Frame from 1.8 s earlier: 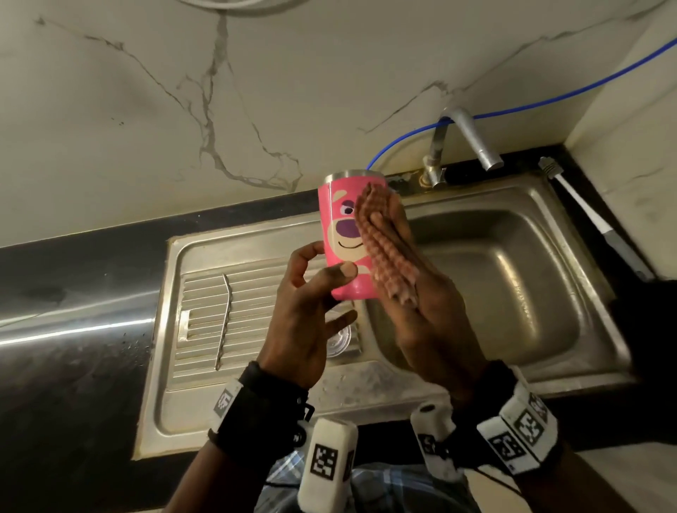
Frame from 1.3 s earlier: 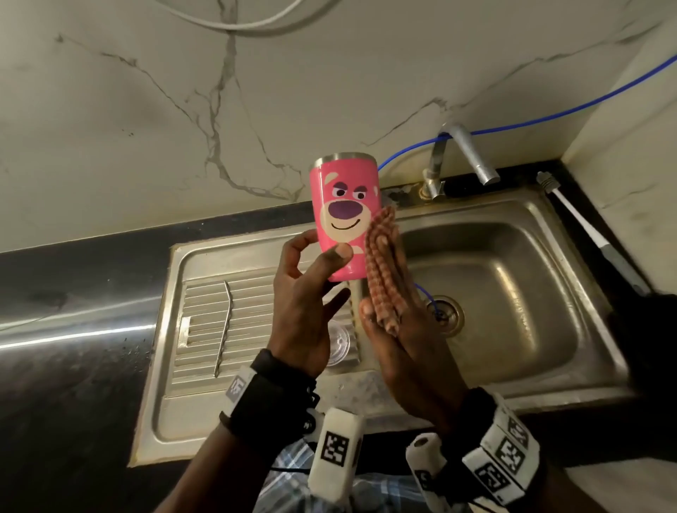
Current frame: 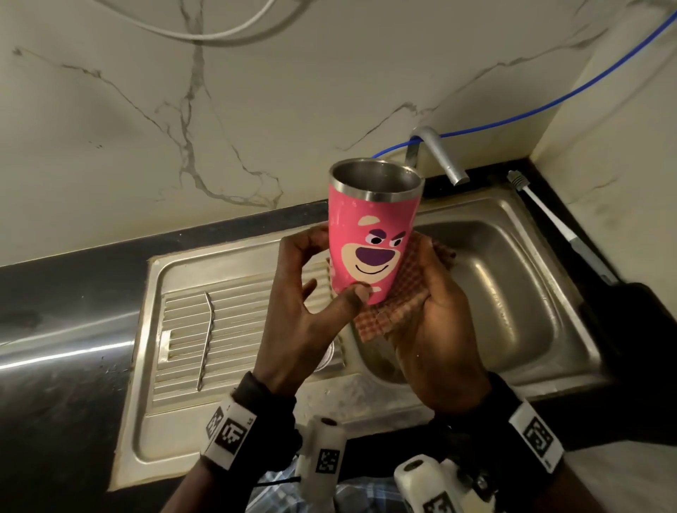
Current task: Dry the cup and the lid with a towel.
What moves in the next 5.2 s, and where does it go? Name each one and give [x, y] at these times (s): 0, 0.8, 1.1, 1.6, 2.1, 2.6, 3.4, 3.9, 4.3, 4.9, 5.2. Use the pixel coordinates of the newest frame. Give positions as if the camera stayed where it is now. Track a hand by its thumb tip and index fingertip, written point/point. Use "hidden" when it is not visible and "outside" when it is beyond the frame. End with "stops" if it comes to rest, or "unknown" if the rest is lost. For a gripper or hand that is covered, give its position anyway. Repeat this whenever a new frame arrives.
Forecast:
pink steel tumbler with bear face: [372, 233] [333, 259] [320, 236] [330, 254] [328, 264] [324, 273] [308, 254] [321, 272] [324, 269] [309, 271] [332, 279]
red checkered towel: [400, 296] [379, 217] [381, 279] [388, 272] [377, 339] [386, 323] [367, 271] [378, 273] [378, 336] [341, 286] [386, 238]
left hand: [369, 284]/[334, 239] [373, 280]/[311, 231] [350, 264]/[287, 212] [355, 284]/[298, 229] [336, 297]/[299, 225] [331, 281]/[290, 227] [335, 283]/[278, 227] [340, 300]/[293, 237] [322, 291]/[296, 225] [333, 305]/[303, 240] [344, 311]/[294, 229]
right hand: [427, 248]/[379, 239] [364, 252]/[372, 197] [373, 268]/[356, 237] [379, 258]/[358, 231] [400, 264]/[346, 268] [401, 275]/[374, 251] [357, 297]/[361, 244] [376, 270]/[357, 236] [413, 273]/[359, 267] [324, 316]/[352, 224] [383, 240]/[352, 214]

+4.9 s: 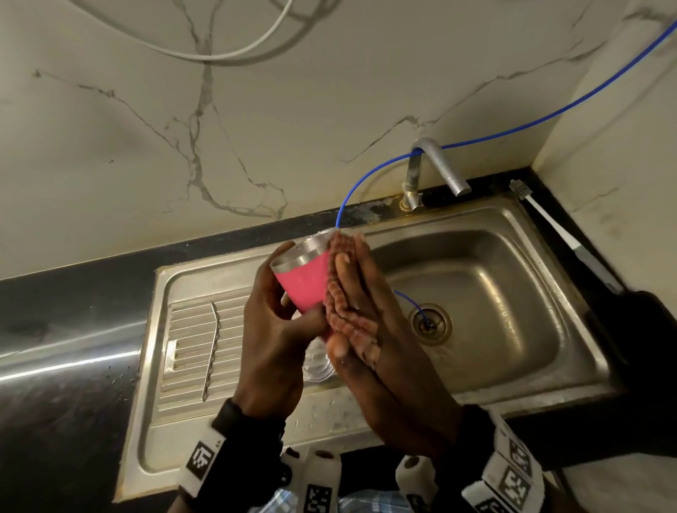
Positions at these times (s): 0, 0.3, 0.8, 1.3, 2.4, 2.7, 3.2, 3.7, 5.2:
pink steel tumbler with bear face: [313, 281] [336, 290] [346, 295] [333, 275] [308, 272] [327, 288] [337, 307] [325, 296] [331, 308]
red checkered towel: [345, 296] [388, 250] [382, 244] [383, 339] [385, 341] [388, 343] [359, 251] [364, 284] [399, 308]
left hand: [337, 315]/[308, 251] [348, 321]/[299, 241] [370, 334]/[323, 249] [350, 308]/[295, 227] [336, 289]/[287, 238] [345, 307]/[307, 249] [379, 337]/[325, 279] [373, 328]/[317, 264] [349, 338]/[321, 250]
right hand: [329, 326]/[355, 236] [385, 252]/[355, 226] [382, 263]/[366, 222] [401, 277]/[356, 275] [418, 300]/[380, 292] [404, 279]/[368, 271] [357, 272]/[347, 226] [363, 316]/[352, 264] [371, 299]/[356, 288]

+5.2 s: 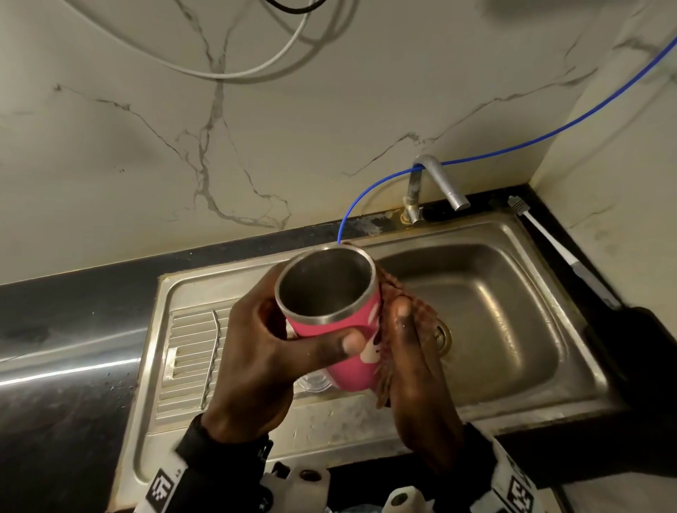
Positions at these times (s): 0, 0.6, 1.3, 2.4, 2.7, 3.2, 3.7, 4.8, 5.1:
pink steel tumbler with bear face: [335, 315] [347, 316] [314, 313] [346, 371] [331, 370] [341, 366] [367, 382] [373, 370] [375, 367]
red checkered towel: [400, 317] [405, 294] [406, 356] [374, 388] [385, 387] [396, 432] [393, 395] [419, 382] [409, 385]
left hand: [352, 345]/[326, 260] [372, 375]/[342, 272] [347, 353]/[312, 281] [370, 408]/[371, 343] [366, 406]/[377, 352] [371, 390]/[381, 351] [392, 413]/[399, 344] unknown
right hand: [374, 308]/[359, 297] [416, 288]/[371, 280] [450, 306]/[411, 312] [372, 425]/[345, 407] [373, 434]/[359, 435] [373, 414]/[356, 404] [372, 424]/[355, 398] [389, 427]/[381, 408] [381, 430]/[357, 378]

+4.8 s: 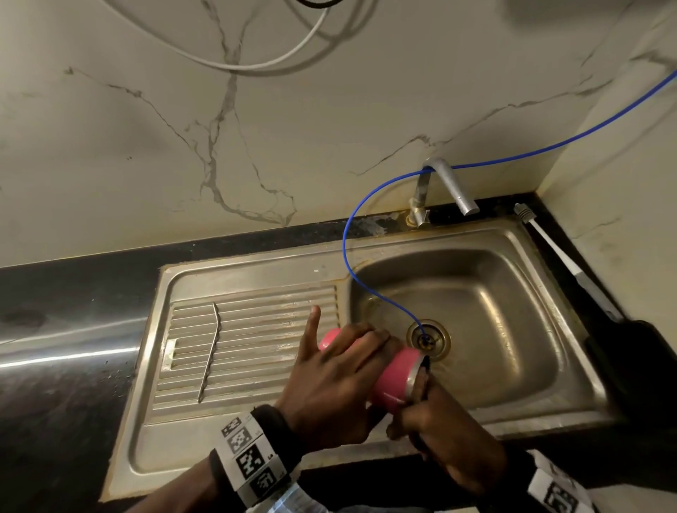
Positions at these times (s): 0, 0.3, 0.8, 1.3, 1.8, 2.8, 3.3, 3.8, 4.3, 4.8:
pink steel tumbler with bear face: [376, 372] [378, 368] [363, 350] [376, 377] [366, 350] [379, 368] [370, 361] [328, 326] [354, 318] [329, 295]
red checkered towel: [421, 385] [411, 388] [415, 417] [404, 399] [409, 381] [399, 398] [407, 384] [426, 386] [412, 353] [365, 375]
right hand: [390, 430]/[382, 410] [382, 432]/[359, 379] [368, 419]/[351, 387] [390, 437]/[370, 409] [369, 421]/[365, 398] [388, 415]/[356, 370] [376, 423]/[371, 405] [420, 384]/[418, 384] [406, 320]/[377, 325] [388, 339]/[353, 344]

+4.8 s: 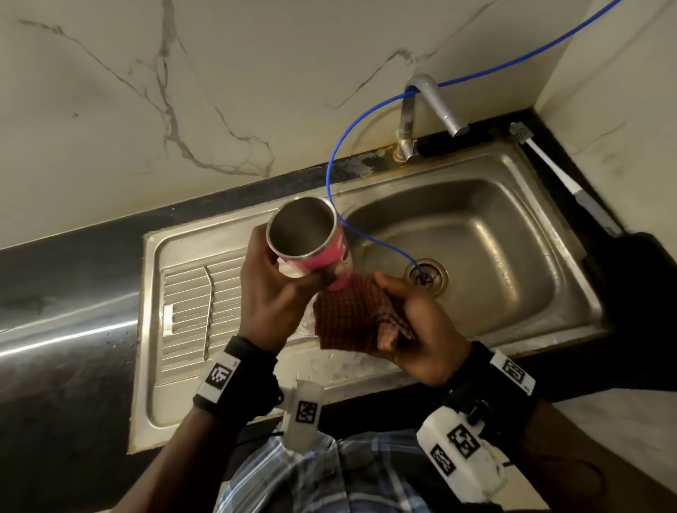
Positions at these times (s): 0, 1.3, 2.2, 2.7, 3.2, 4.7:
pink steel tumbler with bear face: [312, 239] [276, 242] stops
red checkered towel: [358, 315] [391, 332] [406, 312] [388, 251] [374, 270] [384, 284]
clear plastic lid: hidden [314, 313] [322, 305] [348, 283] [341, 290] [355, 249]
left hand: [341, 270]/[293, 222] [299, 298]/[284, 288] [335, 323]/[328, 275] [347, 281]/[360, 259] [313, 241]/[361, 251] [338, 203]/[368, 212]
right hand: [379, 277]/[343, 287] [398, 311]/[376, 309] [411, 297]/[404, 287] [379, 254]/[361, 235] [367, 278]/[350, 251] [369, 278]/[361, 268]

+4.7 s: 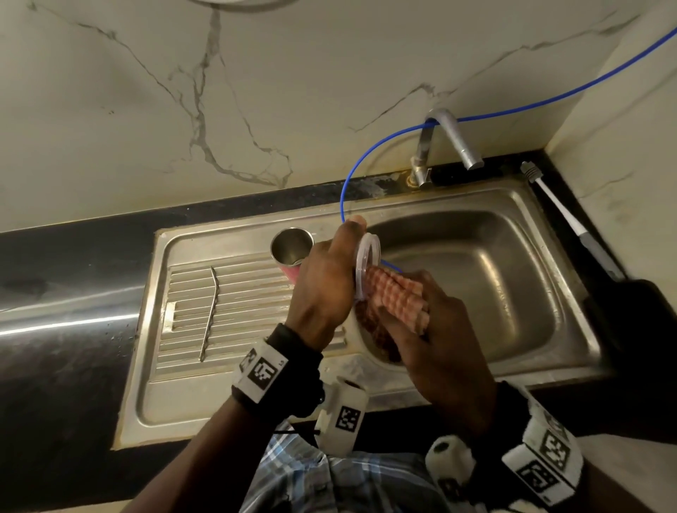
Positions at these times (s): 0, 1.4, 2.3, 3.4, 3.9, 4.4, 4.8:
red checkered towel: [394, 303] [396, 297] [404, 312] [404, 315] [417, 293] [372, 306] [368, 279]
clear plastic lid: [367, 267] [364, 260] [370, 265] [361, 268] [340, 282] [337, 287] [344, 276]
left hand: [356, 221]/[383, 232] [334, 238]/[359, 229] [338, 226]/[374, 251] [372, 245]/[378, 255] [326, 237]/[348, 261] [332, 240]/[358, 268] [339, 221]/[361, 258]
right hand: [379, 296]/[372, 285] [377, 273]/[371, 249] [385, 287]/[376, 266] [402, 278]/[379, 268] [408, 286]/[400, 275] [362, 296]/[353, 274] [371, 309]/[354, 272]

